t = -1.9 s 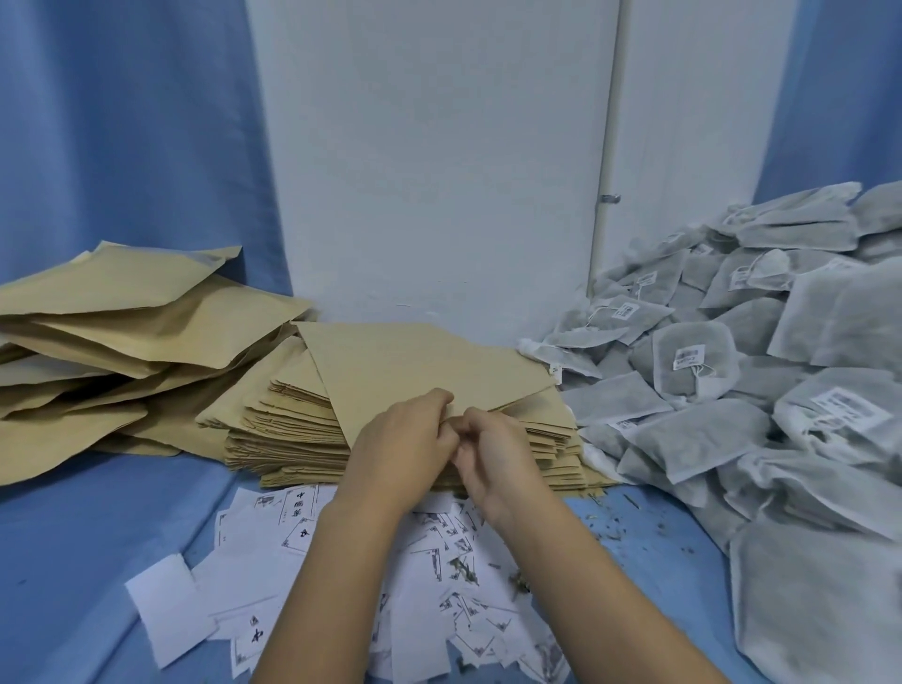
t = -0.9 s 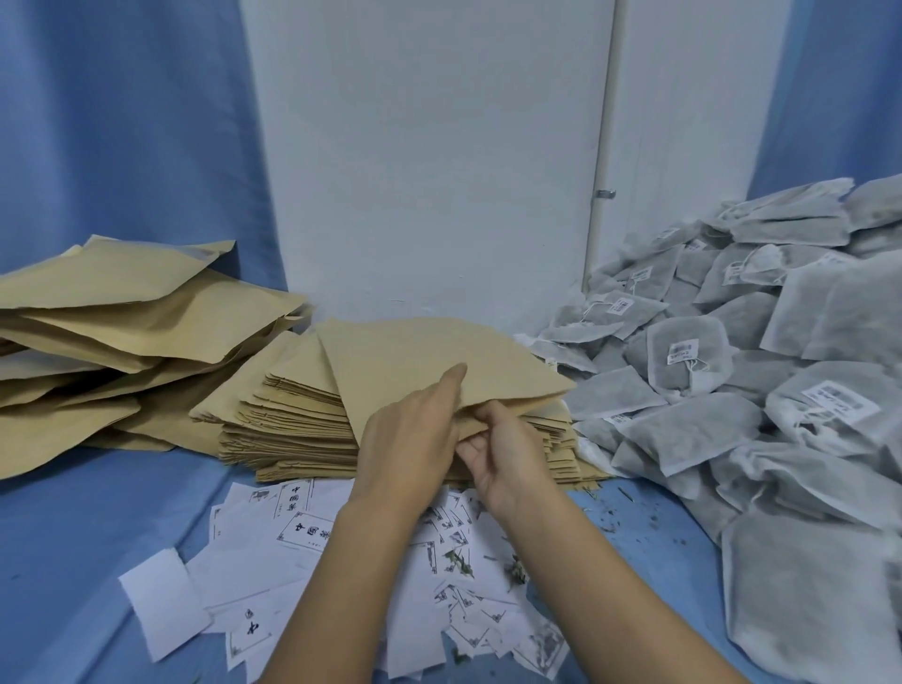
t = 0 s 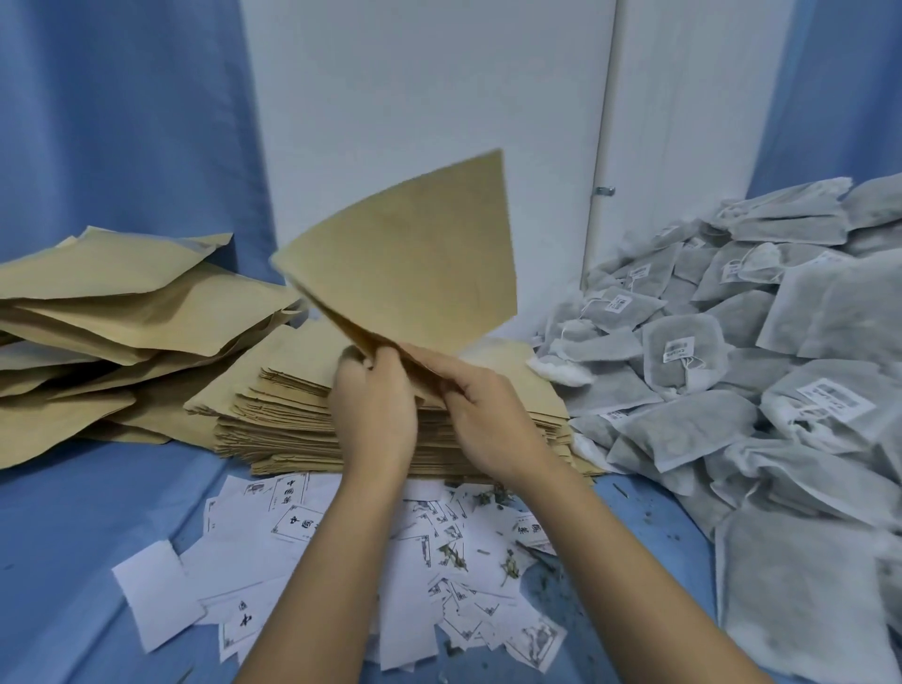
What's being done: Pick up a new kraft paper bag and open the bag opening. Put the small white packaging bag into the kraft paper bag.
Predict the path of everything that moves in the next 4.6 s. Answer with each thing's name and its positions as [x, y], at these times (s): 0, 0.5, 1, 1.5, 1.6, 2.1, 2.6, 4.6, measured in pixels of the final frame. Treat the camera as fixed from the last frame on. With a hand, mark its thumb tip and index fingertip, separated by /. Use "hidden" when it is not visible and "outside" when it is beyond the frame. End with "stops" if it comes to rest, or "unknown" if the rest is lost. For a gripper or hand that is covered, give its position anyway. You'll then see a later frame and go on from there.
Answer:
kraft paper bag: [413, 261] [397, 353] [425, 370] [435, 365] [437, 361] [471, 315] [480, 315] [465, 342]
small white sachet: [609, 389] [609, 389] [609, 389] [609, 389] [609, 389] [597, 358] [586, 355] hidden
left hand: [382, 346]/[403, 350] [380, 401]/[352, 359] [357, 358]/[356, 355] [373, 359]/[373, 328] [366, 357]/[364, 330] [398, 319]/[394, 300] [407, 318]/[409, 302] [430, 347]/[422, 318]
right hand: [452, 396]/[395, 342] [485, 381]/[449, 333] [492, 383]/[492, 329] [551, 338]/[537, 327] [572, 354]/[555, 339] [593, 380]/[591, 370] [579, 368]/[567, 366] [463, 342]/[457, 361]

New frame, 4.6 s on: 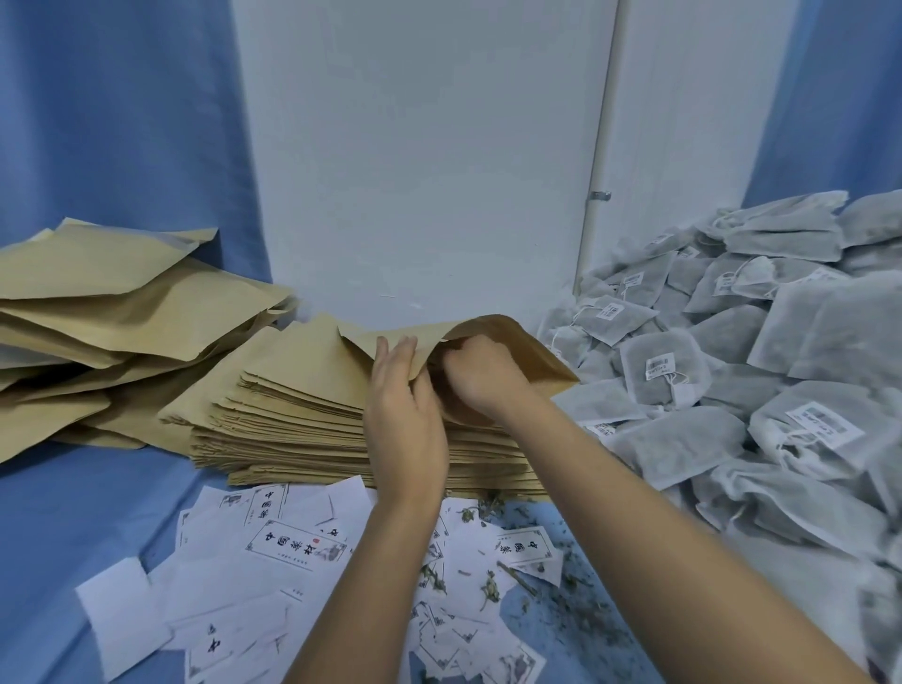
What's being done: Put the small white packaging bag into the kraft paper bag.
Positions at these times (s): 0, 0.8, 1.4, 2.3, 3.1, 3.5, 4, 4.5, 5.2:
kraft paper bag: [451, 355] [490, 345] [514, 348] [503, 339] [478, 343] [498, 349] [501, 349] [520, 343] [518, 337]
small white sachet with barcode: [665, 369] [665, 369] [654, 369] [581, 398] [543, 328] [535, 340] [526, 356] stops
small white sachet: hidden hidden hidden [669, 374] [669, 374] [669, 374] [669, 374] [659, 368] [605, 384]
left hand: [415, 361]/[408, 330] [424, 340]/[422, 325] [443, 342]/[443, 330] [426, 337]/[430, 326] [438, 342]/[435, 319] [473, 348]/[463, 327] [463, 338]/[458, 330] [457, 330]/[465, 330] [455, 322]/[464, 328]
right hand: [449, 354]/[443, 372] [616, 356]/[615, 343] [661, 383]/[664, 365] [586, 412]/[602, 397] [562, 336]/[548, 308] [493, 359]/[507, 368] [547, 345]/[537, 364] [645, 380]/[656, 377] [596, 386]/[604, 401]

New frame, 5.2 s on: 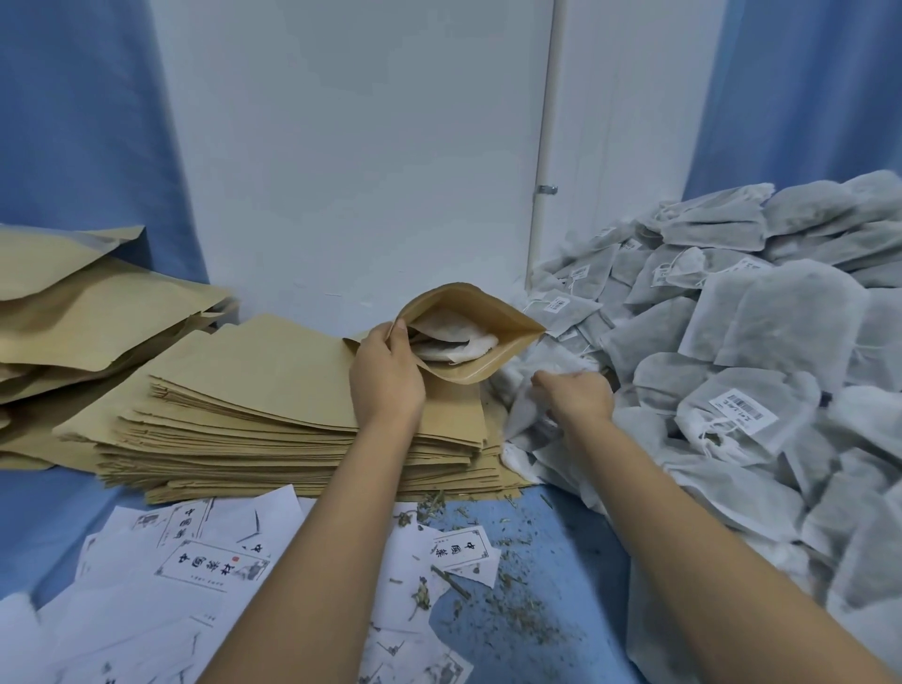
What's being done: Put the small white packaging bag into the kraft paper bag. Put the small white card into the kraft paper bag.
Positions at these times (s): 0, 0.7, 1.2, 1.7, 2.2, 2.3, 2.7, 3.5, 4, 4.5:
kraft paper bag: [454, 333] [432, 337] [438, 355] [415, 362] [414, 384] [415, 384] [414, 386] [409, 387] [406, 385] [387, 391]
small white sachet: [544, 378] [478, 355] [450, 370] [412, 391] [355, 421] stops
small white card: hidden hidden hidden hidden hidden hidden hidden [343, 544] [334, 533] [417, 373]
left hand: [386, 320]/[399, 326] [402, 332]/[415, 345] [413, 367]/[411, 358] [361, 377]/[366, 352] [326, 375]/[332, 361] [326, 377]/[332, 359] [324, 379]/[333, 363] [310, 377]/[323, 363] [305, 380]/[318, 366] [301, 380]/[314, 365]
right hand: [539, 380]/[545, 395] [509, 347]/[483, 325] [439, 347]/[435, 349] [421, 363]/[412, 385] [372, 553]/[365, 530] [375, 600]/[379, 538] [372, 604]/[383, 539] [344, 568]/[318, 535] [356, 512]/[329, 502] [463, 364]/[425, 339]

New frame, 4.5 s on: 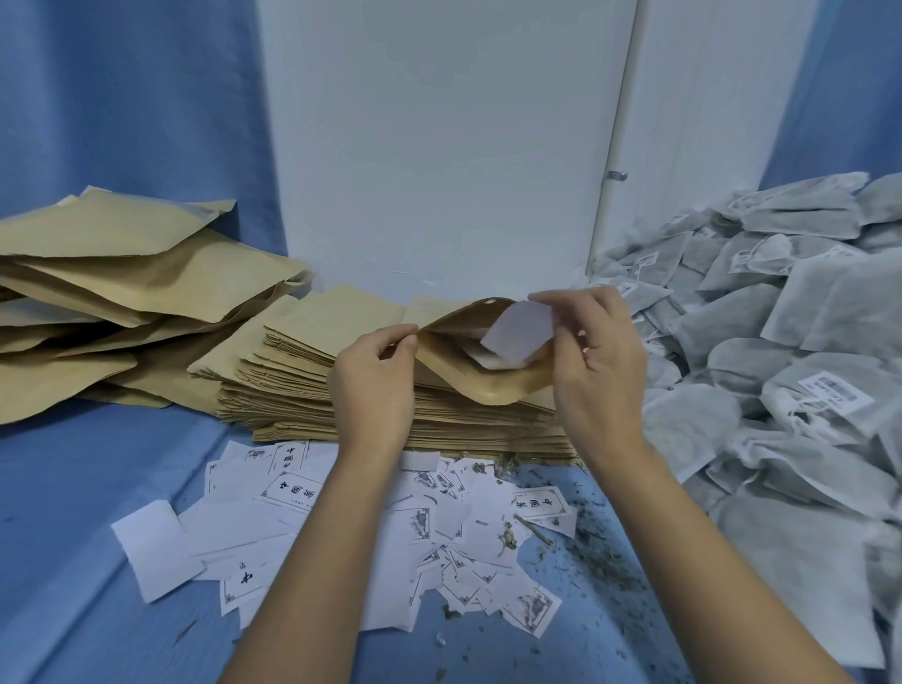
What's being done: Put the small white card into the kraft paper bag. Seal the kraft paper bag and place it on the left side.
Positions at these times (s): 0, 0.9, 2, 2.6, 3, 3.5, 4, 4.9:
kraft paper bag: [482, 350] [502, 335] [510, 352] [497, 350] [486, 351] [465, 350] [436, 346] [408, 344]
small white card: [517, 331] [483, 350] hidden hidden hidden hidden hidden hidden
left hand: [406, 334]/[416, 323] [439, 316]/[448, 329] [478, 388]/[477, 403] [450, 379]/[436, 387] [466, 376]/[469, 390] [466, 374]/[471, 393] [464, 380]/[467, 395] [467, 394]/[463, 407]
right hand: [563, 325]/[528, 300] [500, 345]/[489, 356] [490, 382]/[503, 404] [517, 384]/[530, 396] [500, 381]/[506, 396] [486, 382]/[491, 401] [493, 386]/[505, 405] [473, 400]/[477, 411]

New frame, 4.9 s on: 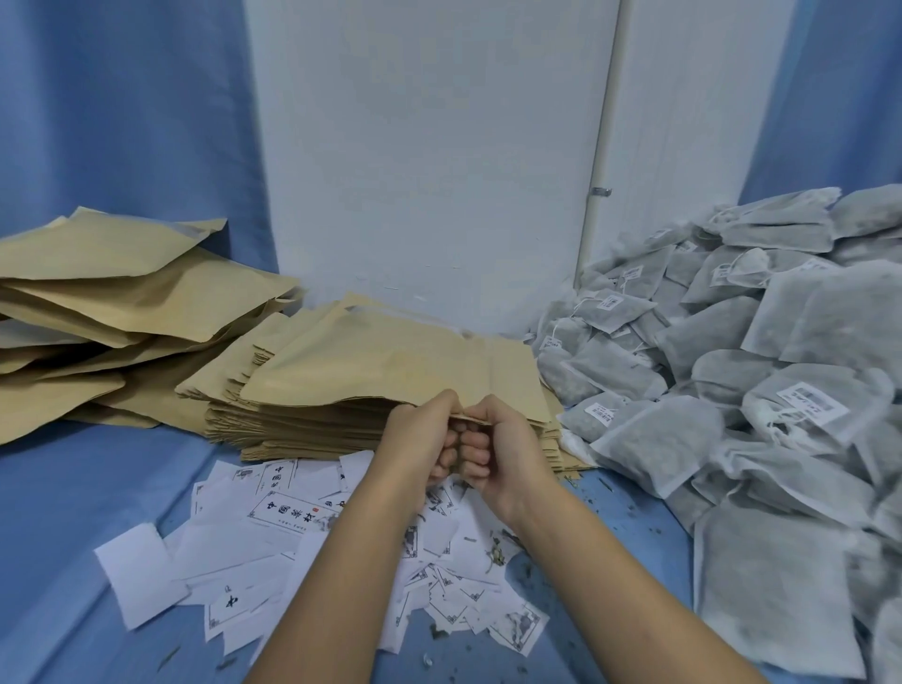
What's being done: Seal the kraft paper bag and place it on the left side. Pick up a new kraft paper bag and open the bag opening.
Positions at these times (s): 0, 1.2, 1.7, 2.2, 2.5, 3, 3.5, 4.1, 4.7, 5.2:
kraft paper bag: [395, 361] [423, 363] [434, 364] [403, 361] [318, 319] [72, 187] [5, 209] [143, 260] [147, 264] [141, 248]
left hand: [454, 410]/[450, 423] [419, 393]/[422, 410] [369, 383]/[363, 395] [391, 388]/[377, 374] [327, 357]/[310, 337] [93, 239]/[93, 233] [56, 267]/[46, 266] [329, 375]/[338, 360] [203, 333]/[211, 330] [126, 293]/[139, 300]
right hand: [460, 416]/[464, 427] [479, 406]/[492, 423] [495, 405]/[510, 421] [450, 400]/[448, 419] [416, 391]/[413, 377] [196, 251]/[198, 240] [136, 254]/[145, 259] [362, 393]/[383, 389] [337, 353]/[337, 352] [229, 321]/[251, 298]

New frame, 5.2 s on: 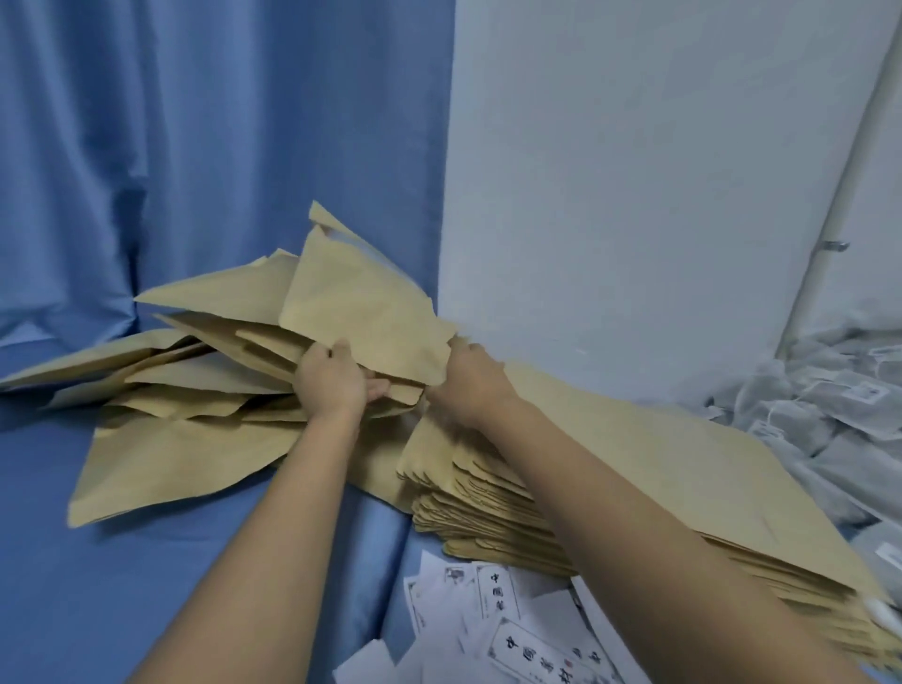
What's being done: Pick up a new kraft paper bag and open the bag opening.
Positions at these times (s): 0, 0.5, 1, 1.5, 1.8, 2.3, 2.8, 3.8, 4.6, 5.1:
kraft paper bag: [364, 303] [261, 279] [216, 295] [254, 301] stops
kraft paper bag: [662, 465] [662, 465] [662, 465] [662, 465] [650, 460] [668, 320] [637, 444] [647, 445] [669, 445] [757, 420]
left hand: [340, 347]/[350, 354] [231, 308]/[246, 314] [257, 331]/[248, 310] [478, 431]/[485, 419] [531, 476]/[559, 474] [678, 468]/[730, 381] [738, 548]/[721, 511] [768, 526]/[745, 528] [709, 557]/[738, 519] [693, 500]/[689, 460]
right hand: [428, 382]/[444, 355] [407, 362]/[419, 358] [378, 343]/[375, 353] [536, 457]/[562, 446] [653, 514]/[622, 483] [708, 529]/[693, 461] [752, 536]/[778, 541] [754, 548]/[795, 553] [770, 535]/[743, 521] [747, 518]/[761, 491]

